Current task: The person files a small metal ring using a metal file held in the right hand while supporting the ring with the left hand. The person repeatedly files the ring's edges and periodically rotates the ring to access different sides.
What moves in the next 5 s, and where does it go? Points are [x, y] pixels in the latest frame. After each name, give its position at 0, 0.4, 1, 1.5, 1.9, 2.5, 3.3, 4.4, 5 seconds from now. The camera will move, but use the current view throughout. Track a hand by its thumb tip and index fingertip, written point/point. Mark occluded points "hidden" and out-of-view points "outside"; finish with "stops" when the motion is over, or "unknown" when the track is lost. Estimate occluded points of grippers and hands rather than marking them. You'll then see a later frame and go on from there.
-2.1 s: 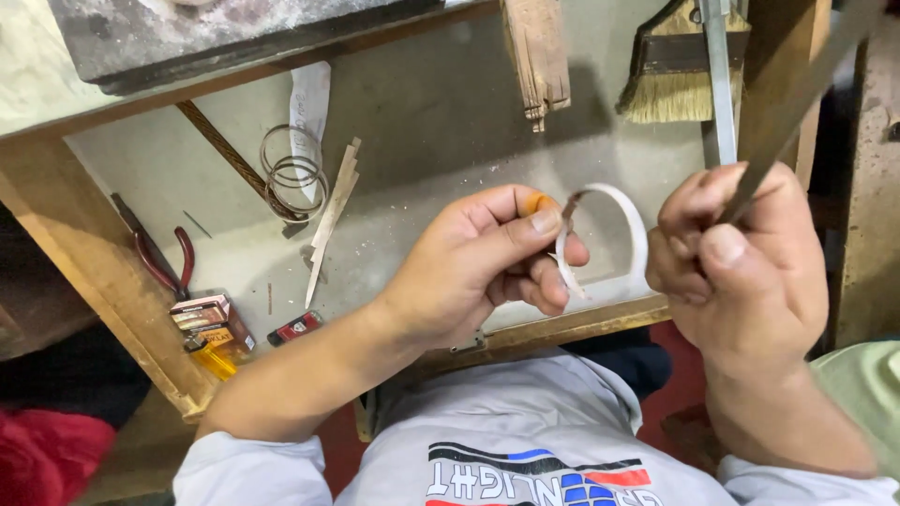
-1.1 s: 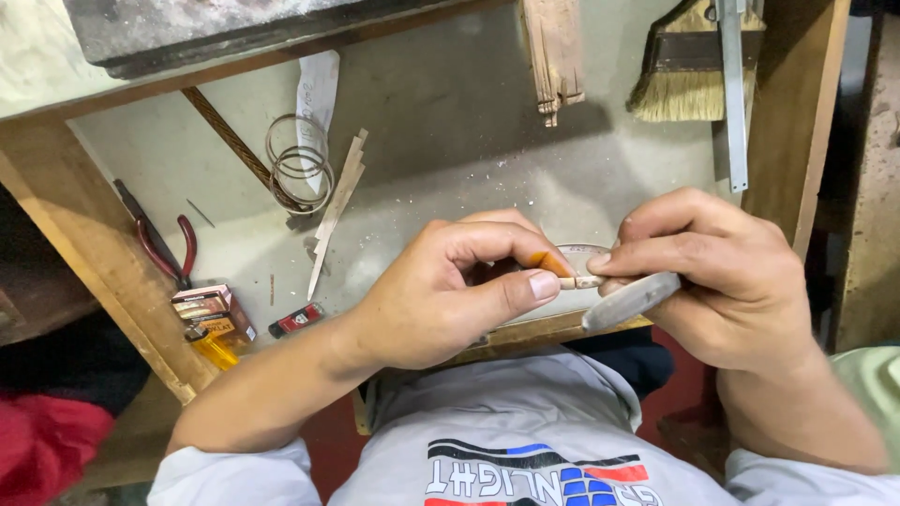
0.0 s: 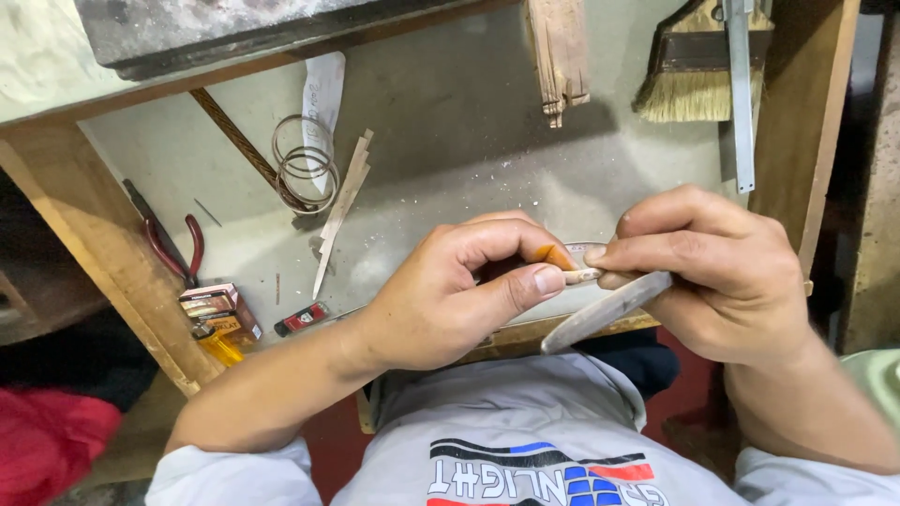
metal hand file with red handle: [612, 308] [598, 288] [623, 156] [668, 192] [651, 210] [634, 191] [627, 221] [692, 145] [673, 67]
flat silver bangle ring: [579, 264] [580, 260] [554, 255] [568, 273] [567, 279] [552, 271] [555, 270] [565, 218] [561, 164]
left hand: [559, 278]/[574, 272] [555, 270]/[571, 261] [553, 236]/[573, 251] [550, 253]/[566, 277] [543, 261]/[557, 298] [551, 254]/[563, 261] [554, 255]/[566, 255] [549, 232]/[547, 203] [540, 164]/[530, 152]
right hand: [614, 264]/[599, 259] [627, 253]/[598, 255] [577, 221]/[562, 200] [588, 228]/[574, 221] [589, 235]/[576, 229] [583, 246]/[568, 234] [583, 236]/[570, 226] [584, 235]/[589, 219] [586, 159]/[604, 147]

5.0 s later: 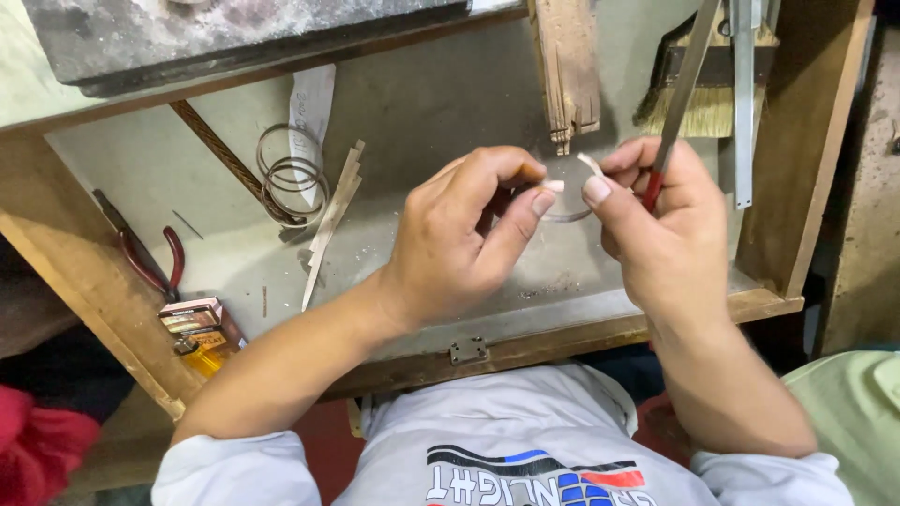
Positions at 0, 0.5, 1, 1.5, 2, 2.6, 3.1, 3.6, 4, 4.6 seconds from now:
metal hand file with red handle: [683, 91] [627, 105] [583, 115] [585, 116] [583, 118] [584, 108] [582, 108] [711, 163] [620, 201] [586, 338]
flat silver bangle ring: [565, 190] [562, 140] [557, 143] [558, 143] [558, 143] [557, 143] [559, 144] [568, 157] [578, 259] [572, 306]
left hand: [546, 195]/[536, 181] [554, 157]/[536, 155] [553, 155]/[534, 157] [554, 157]/[536, 159] [553, 157]/[534, 159] [551, 156]/[532, 161] [552, 157]/[537, 158] [556, 183]/[541, 175] [553, 281]/[551, 252] [544, 325]/[565, 325]
right hand: [590, 182]/[609, 169] [598, 220]/[633, 151] [569, 228]/[598, 170] [570, 230]/[595, 173] [570, 231]/[595, 173] [569, 218]/[595, 160] [570, 216]/[594, 156] [634, 260]/[658, 205] [596, 267]/[607, 249] [609, 321]/[610, 307]

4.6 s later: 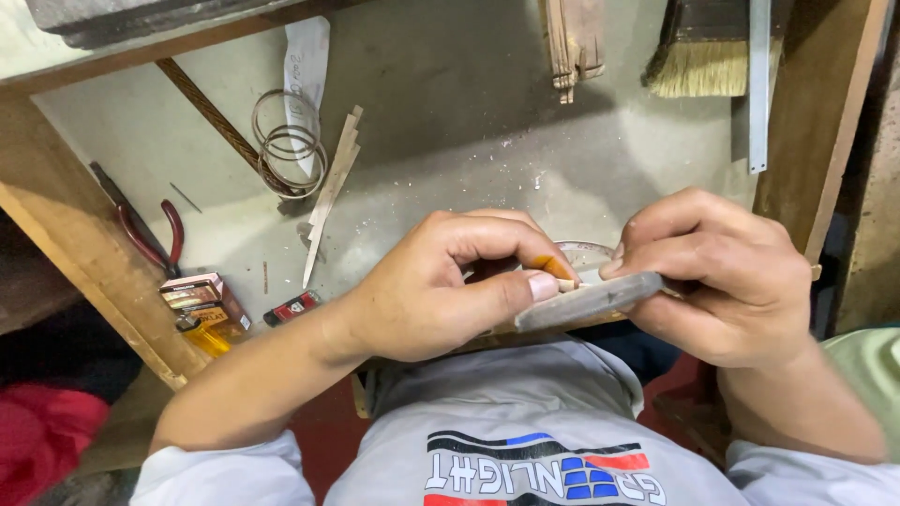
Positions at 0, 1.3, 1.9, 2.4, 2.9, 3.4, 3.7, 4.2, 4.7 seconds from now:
metal hand file with red handle: [593, 301] [582, 307] [572, 304] [570, 305] [585, 315] [561, 302] [523, 280] [602, 144] [681, 96]
flat silver bangle ring: [579, 266] [572, 257] [568, 259] [568, 258] [571, 260] [569, 260] [550, 258] [270, 133] hidden
left hand: [550, 283]/[572, 283] [549, 284]/[576, 279] [549, 287]/[567, 269] [548, 286]/[566, 268] [552, 289]/[568, 277] [543, 278]/[559, 270] [516, 285]/[527, 283] [280, 191]/[257, 183] outside
right hand: [618, 282]/[619, 267] [612, 280]/[610, 266] [609, 271]/[604, 257] [607, 269]/[603, 259] [611, 286]/[608, 262] [610, 268]/[601, 262] [582, 269]/[570, 263] [600, 210]/[603, 192] [657, 206]/[639, 189]

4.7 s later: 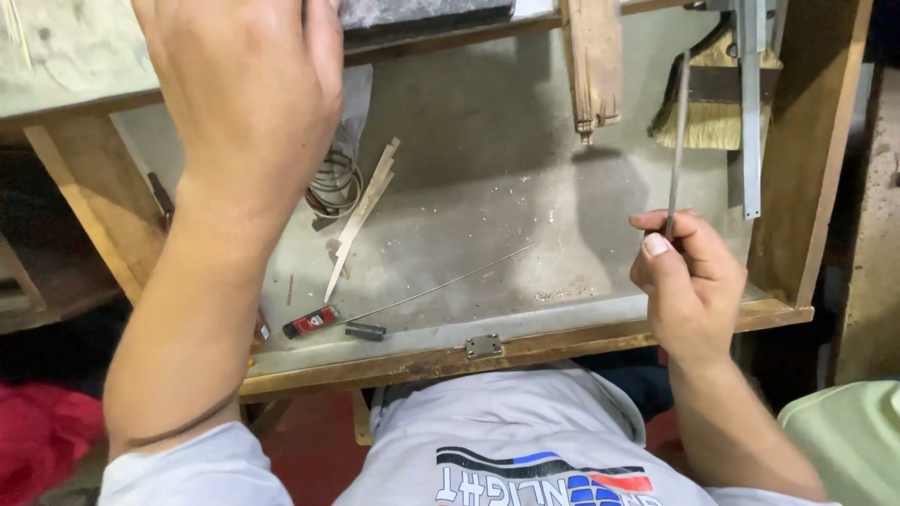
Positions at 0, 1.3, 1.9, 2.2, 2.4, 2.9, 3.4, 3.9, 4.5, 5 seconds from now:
metal hand file with red handle: [678, 148] [689, 78] [597, 120] [591, 174] [602, 106] [591, 146] [596, 159] [598, 94] [591, 177] [596, 111]
left hand: outside/[300, 6] [574, 148]/[565, 140] [575, 147]/[562, 143] stops
right hand: [657, 241]/[641, 226] [636, 184]/[664, 130] [584, 224]/[606, 174] [581, 255]/[599, 208] [585, 222]/[609, 170] [583, 246]/[603, 195] [584, 245]/[605, 196] [585, 212]/[609, 157] [586, 258]/[603, 208] [592, 219]/[611, 166]

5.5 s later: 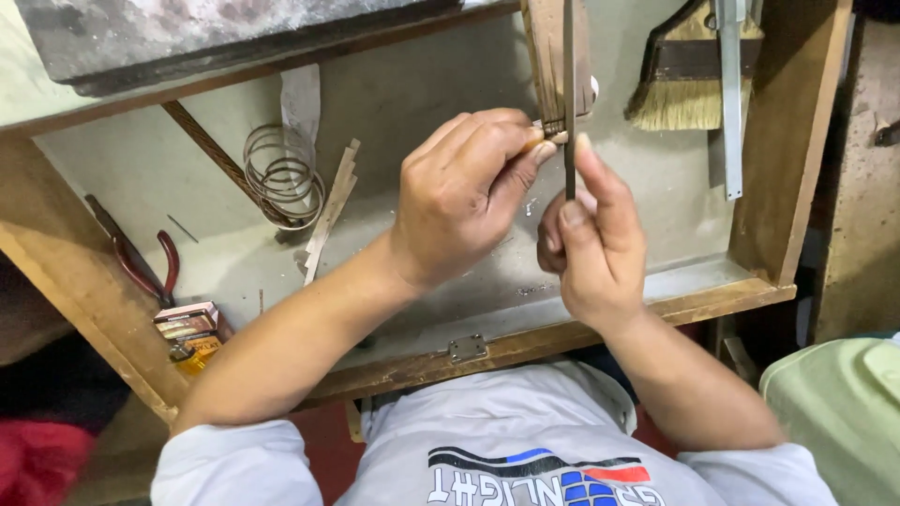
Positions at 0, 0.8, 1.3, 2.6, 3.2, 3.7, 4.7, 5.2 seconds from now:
metal hand file with red handle: [570, 96] [568, 117] [570, 147] [569, 103] [567, 137] [568, 110] [562, 131] [563, 144]
right hand: [570, 217]/[585, 158] [568, 232]/[582, 176] [567, 242]/[582, 188] [571, 213]/[584, 153] [570, 234]/[580, 181] [570, 209]/[583, 151] [569, 237]/[578, 185] [569, 244]/[578, 191]

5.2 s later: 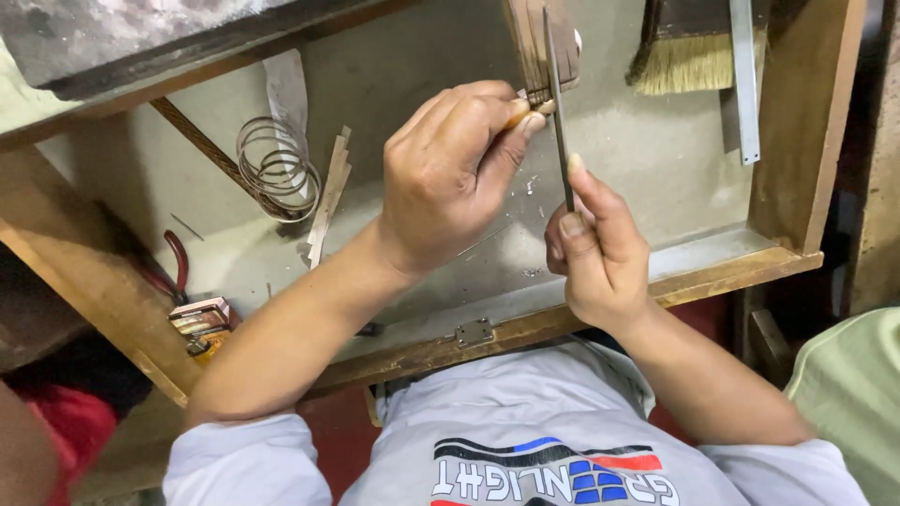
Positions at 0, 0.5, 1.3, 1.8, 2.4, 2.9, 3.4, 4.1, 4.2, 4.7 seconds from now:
metal hand file with red handle: [558, 114] [554, 97] [556, 86] [552, 81] [722, 149] [713, 127] [763, 81] [616, 58] [567, 79] [557, 68]
flat silver bangle ring: [548, 82] [549, 81] [550, 79] [548, 83] [558, 118] [569, 194] [591, 191] [555, 87] stops
left hand: [533, 116]/[514, 123] [532, 116]/[515, 123] [532, 114]/[513, 122] [533, 115]/[517, 121] [527, 137]/[520, 137] [541, 193]/[536, 207] [542, 177]/[542, 182] [525, 121]/[519, 115] [526, 120]/[522, 113] [528, 117]/[520, 122]
right hand: [569, 220]/[576, 164] [565, 208]/[573, 153] [562, 197]/[572, 140] [561, 188]/[573, 127] [666, 259]/[699, 203] [654, 254]/[660, 195] [704, 203]/[641, 167] [611, 167]/[576, 158] [579, 190]/[548, 190] [565, 177]/[539, 184]

